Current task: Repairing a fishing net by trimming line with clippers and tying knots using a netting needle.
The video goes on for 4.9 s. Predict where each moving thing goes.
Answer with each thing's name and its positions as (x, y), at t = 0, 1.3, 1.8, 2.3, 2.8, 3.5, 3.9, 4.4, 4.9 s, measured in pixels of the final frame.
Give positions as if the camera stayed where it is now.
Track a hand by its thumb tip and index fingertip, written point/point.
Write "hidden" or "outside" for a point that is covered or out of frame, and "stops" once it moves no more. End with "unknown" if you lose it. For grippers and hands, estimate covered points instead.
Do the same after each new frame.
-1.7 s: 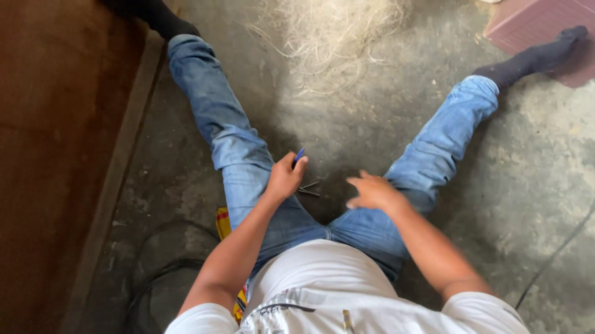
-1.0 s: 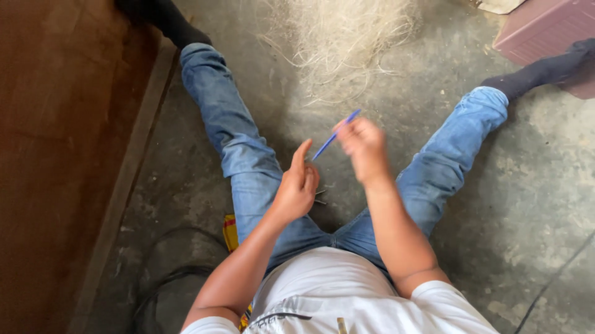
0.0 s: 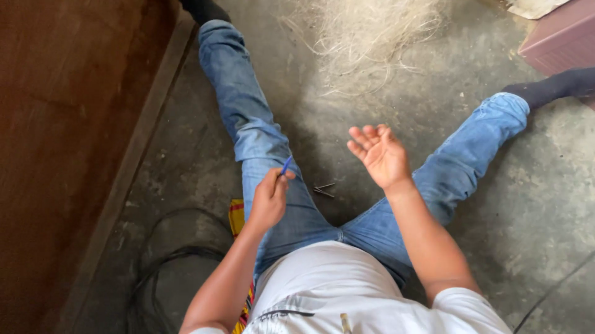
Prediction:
blue plastic netting needle: (285, 167) (318, 119) (299, 134) (264, 95) (403, 119) (303, 45) outside (388, 82) (297, 28)
left hand: (282, 177)/(291, 175) (322, 121)/(317, 125) (320, 135)/(317, 137) (276, 77)/(272, 78) (448, 127)/(442, 134) (319, 1)/(319, 8) outside (450, 75)/(447, 70) outside
right hand: (387, 131)/(380, 133) (411, 206)/(428, 191) (372, 158)/(363, 159) (497, 162)/(492, 165) (429, 153)/(429, 102) outside outside (508, 108)/(494, 117) (582, 142)/(576, 147)

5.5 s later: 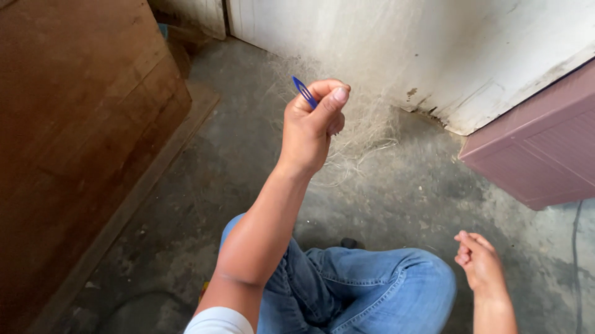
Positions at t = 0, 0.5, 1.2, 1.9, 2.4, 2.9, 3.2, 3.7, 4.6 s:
blue plastic netting needle: (312, 102) (313, 121) (354, 160) (379, 168) (379, 167) (378, 163) (375, 165) (377, 170) (352, 168)
left hand: (343, 95)/(343, 94) (340, 115)/(340, 121) (372, 167)/(377, 164) (347, 157)/(351, 149) (351, 165)/(350, 155) (352, 166)/(347, 140) (346, 163)/(345, 147) (343, 160)/(346, 155) (337, 161)/(337, 160)
right hand: (460, 231)/(456, 236) (433, 230)/(433, 236) (354, 157)/(352, 152) (352, 159)/(353, 158) (365, 150)/(363, 149) (365, 152)/(361, 152) (358, 156)/(356, 154) (366, 155)/(362, 153) (350, 172)/(357, 167)

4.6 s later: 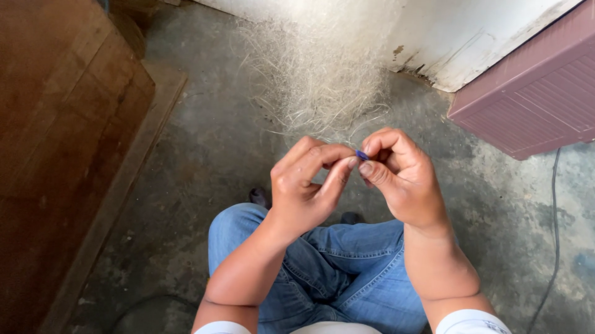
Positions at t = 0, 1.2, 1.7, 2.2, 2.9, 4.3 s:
left hand: (354, 157)/(354, 156) (360, 159)/(361, 161) (366, 166)/(367, 167) (360, 160)/(360, 163) (358, 164)/(357, 168) (368, 168)/(370, 157)
right hand: (363, 162)/(369, 155) (368, 165)/(375, 159) (374, 160)/(377, 157) (371, 164)/(376, 161) (370, 163)/(374, 167) (383, 154)/(379, 162)

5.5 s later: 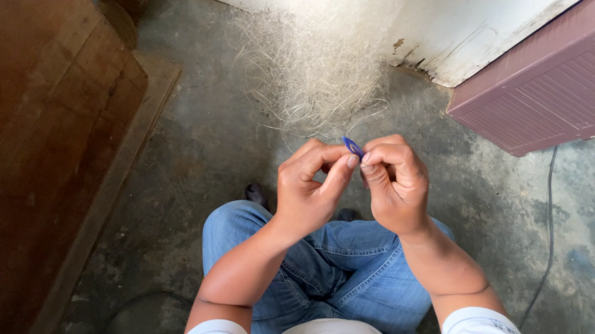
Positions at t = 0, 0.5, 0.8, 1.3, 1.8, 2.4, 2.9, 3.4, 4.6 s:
blue plastic netting needle: (359, 153) (360, 143) (361, 145) (374, 147) (383, 153) (380, 157) (394, 163) (404, 181) (401, 169)
left hand: (352, 156)/(356, 151) (353, 156)/(368, 150) (355, 156)/(367, 153) (359, 169)/(364, 169) (357, 174)/(360, 176) (346, 168)/(349, 170) (355, 172)/(351, 163) (360, 179)/(347, 167) (371, 175)/(371, 164)
right hand: (368, 155)/(368, 161) (371, 159)/(371, 165) (367, 164)/(369, 168) (377, 158)/(382, 142) (383, 159)/(372, 142) (370, 159)/(366, 158) (373, 159)/(374, 157) (369, 172)/(371, 164) (381, 159)/(375, 164)

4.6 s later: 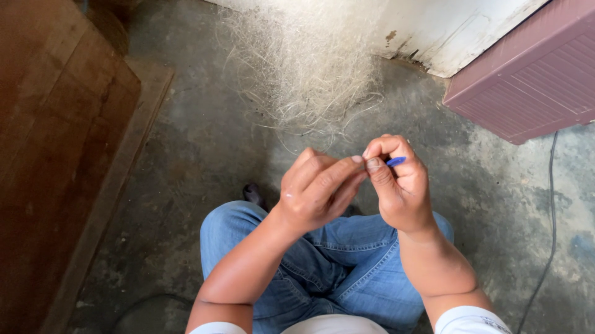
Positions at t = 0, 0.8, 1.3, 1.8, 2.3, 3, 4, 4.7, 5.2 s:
blue plastic netting needle: (392, 162) (393, 164) (386, 176) (391, 164) (385, 163) (375, 152) (386, 154) (401, 139) (394, 151)
left hand: (360, 170)/(360, 159) (357, 172)/(359, 174) (352, 164)/(350, 173) (360, 168)/(361, 166) (356, 171)/(356, 171) (355, 169)/(352, 173) (365, 176)/(362, 177) (359, 188)/(379, 190) (357, 205)/(375, 218)
right hand: (372, 153)/(367, 159) (374, 156)/(374, 153) (360, 165)/(364, 163) (373, 157)/(368, 164) (369, 166)/(368, 162) (371, 175)/(376, 171) (370, 172)/(371, 177) (402, 151)/(401, 156) (400, 157)/(397, 159)

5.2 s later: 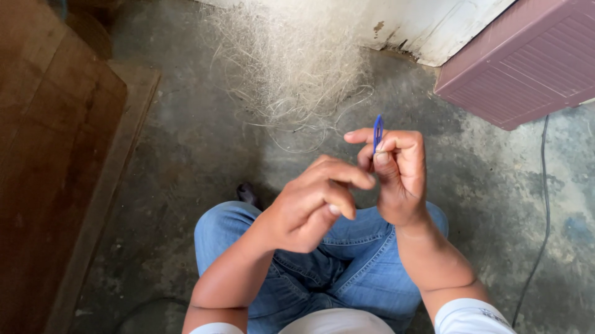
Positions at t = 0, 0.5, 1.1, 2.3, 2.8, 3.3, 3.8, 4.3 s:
blue plastic netting needle: (377, 145) (372, 139) (367, 142) (362, 133) (355, 136) (342, 142) (340, 139) (356, 133)
left hand: (340, 201)/(359, 213) (343, 175)/(354, 182) (337, 166)/(340, 161) (347, 166)/(346, 146) (339, 186)/(346, 183) (319, 147)/(328, 144) (321, 143)/(306, 149) (327, 156)/(329, 135)
right hand: (383, 151)/(381, 152) (379, 146)/(378, 147) (370, 145)/(363, 137) (364, 133)/(367, 136) (360, 138)/(364, 138) (344, 145)/(346, 145) (344, 143)/(345, 142) (359, 136)/(360, 133)

